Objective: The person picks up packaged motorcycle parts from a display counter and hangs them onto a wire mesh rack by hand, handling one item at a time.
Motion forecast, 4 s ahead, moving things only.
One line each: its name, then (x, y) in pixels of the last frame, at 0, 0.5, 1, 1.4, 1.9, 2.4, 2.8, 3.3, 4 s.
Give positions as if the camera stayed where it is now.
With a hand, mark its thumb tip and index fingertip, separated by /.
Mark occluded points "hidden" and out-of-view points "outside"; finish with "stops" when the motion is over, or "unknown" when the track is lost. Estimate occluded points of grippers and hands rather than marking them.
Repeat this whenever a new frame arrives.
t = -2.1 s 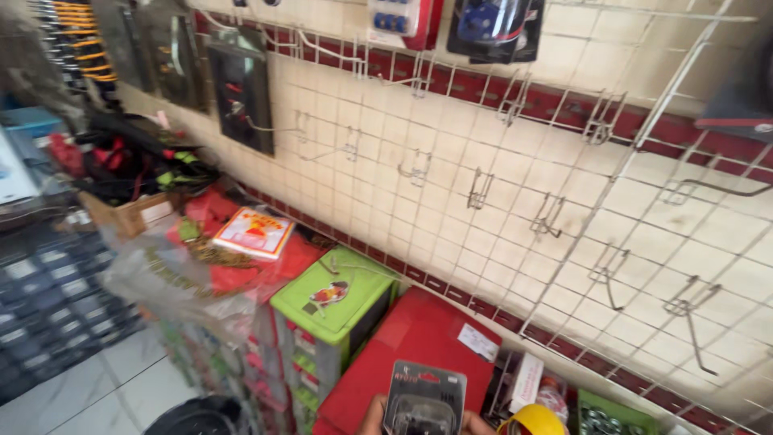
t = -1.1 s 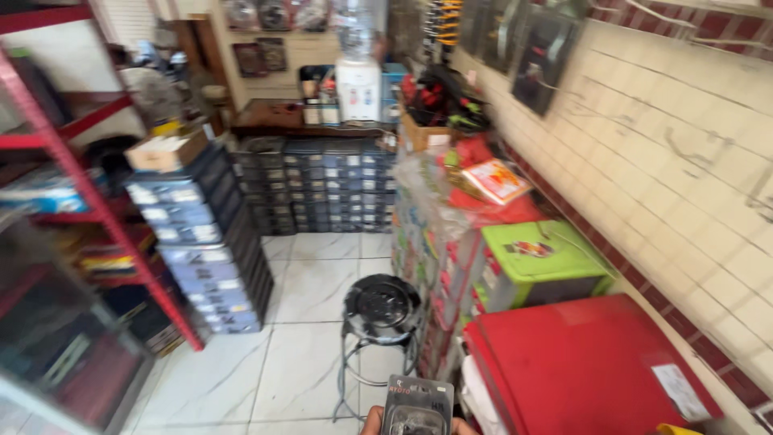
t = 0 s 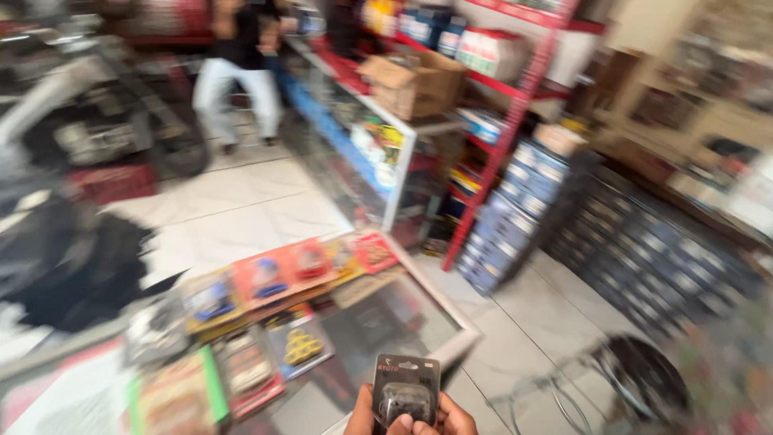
blister pack with black part: (406, 394) outside outside outside outside hidden hidden hidden hidden
left hand: (404, 411)/(397, 390) outside outside outside outside unknown
right hand: (419, 422)/(413, 390) outside outside outside outside unknown

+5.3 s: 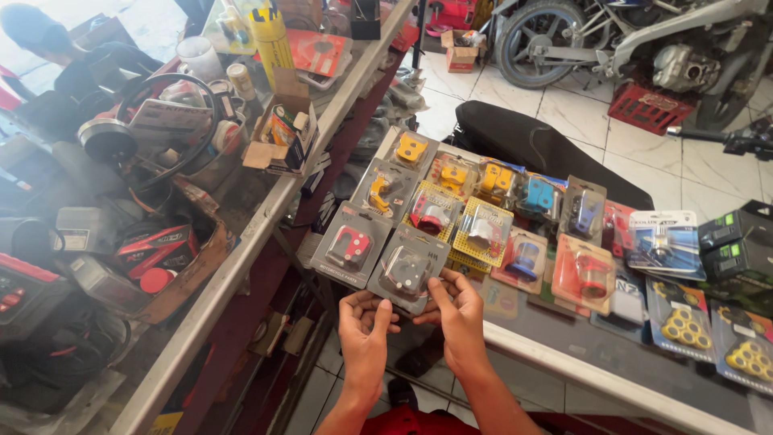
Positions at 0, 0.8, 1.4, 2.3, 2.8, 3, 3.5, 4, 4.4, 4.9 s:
blister pack with black part: (408, 267) (420, 300) hidden hidden hidden hidden hidden hidden hidden hidden
left hand: (386, 303)/(376, 293) (503, 420)/(504, 416) outside outside unknown
right hand: (434, 281)/(429, 271) (527, 395)/(528, 382) outside outside unknown

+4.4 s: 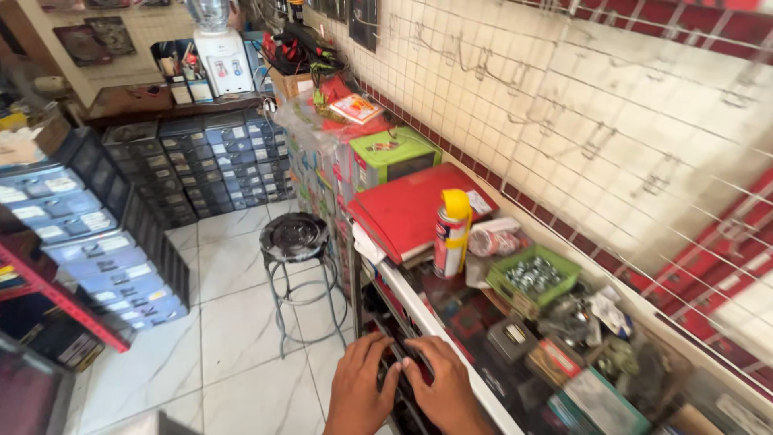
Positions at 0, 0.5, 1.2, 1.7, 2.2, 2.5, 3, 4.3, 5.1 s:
blister pack with blue part: hidden hidden hidden outside outside outside outside outside (323, 27)
left hand: (398, 367)/(389, 340) (359, 215)/(354, 191) (372, 78)/(374, 55) outside outside outside outside outside (329, 53)/(329, 40)
right hand: (408, 361)/(410, 342) (374, 200)/(378, 185) (373, 71)/(380, 53) outside outside outside outside outside (334, 54)/(337, 41)

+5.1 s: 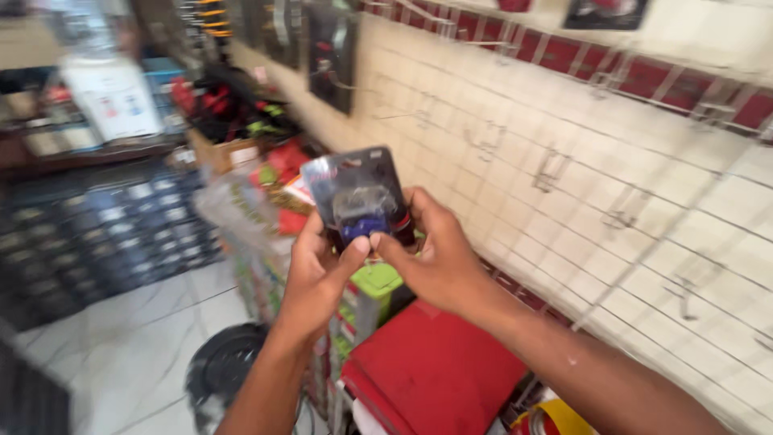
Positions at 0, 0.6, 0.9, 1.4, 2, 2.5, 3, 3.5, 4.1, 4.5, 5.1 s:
blister pack with blue part: (358, 199) outside hidden hidden hidden hidden hidden hidden hidden hidden hidden
left hand: (366, 240)/(358, 204) outside outside unknown
right hand: (374, 239)/(379, 210) outside outside unknown

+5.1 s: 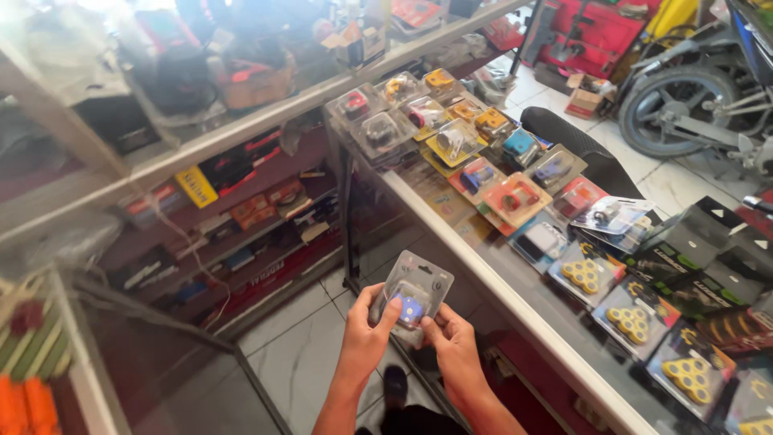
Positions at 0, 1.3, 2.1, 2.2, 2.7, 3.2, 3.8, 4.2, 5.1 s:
blister pack with blue part: (412, 295) (407, 113) (397, 113) (395, 120) (394, 162) (394, 162) hidden hidden hidden
left hand: (397, 302)/(391, 287) (391, 183)/(387, 181) (390, 198)/(393, 202) (391, 210)/(394, 214) (424, 283)/(428, 282) (449, 358)/(459, 359) outside outside unknown
right hand: (422, 319)/(412, 304) (404, 198)/(433, 182) (404, 201)/(423, 182) (404, 209)/(423, 190) (433, 285)/(446, 280) (458, 388)/(463, 386) outside outside unknown

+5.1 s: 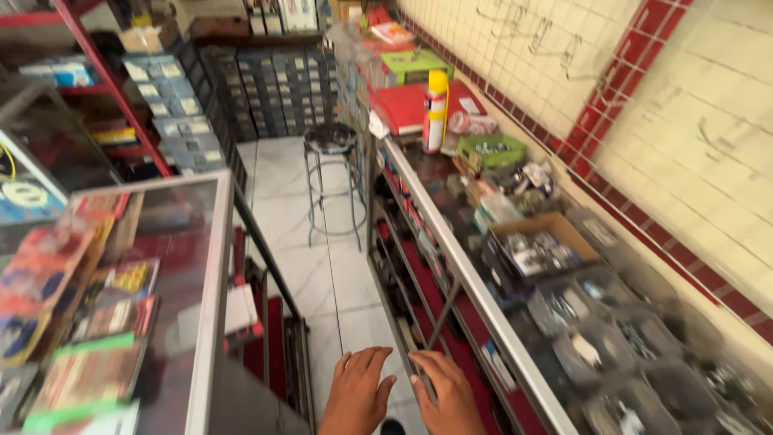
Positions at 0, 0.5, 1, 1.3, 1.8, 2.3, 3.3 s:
left hand: (390, 383)/(390, 350) (384, 272)/(384, 248) (365, 181)/(364, 169) (346, 133)/(346, 125) (353, 74)/(353, 67) outside outside
right hand: (416, 380)/(414, 357) (397, 263)/(395, 250) (376, 174)/(378, 165) (364, 124)/(367, 115) (369, 36)/(372, 29) outside outside

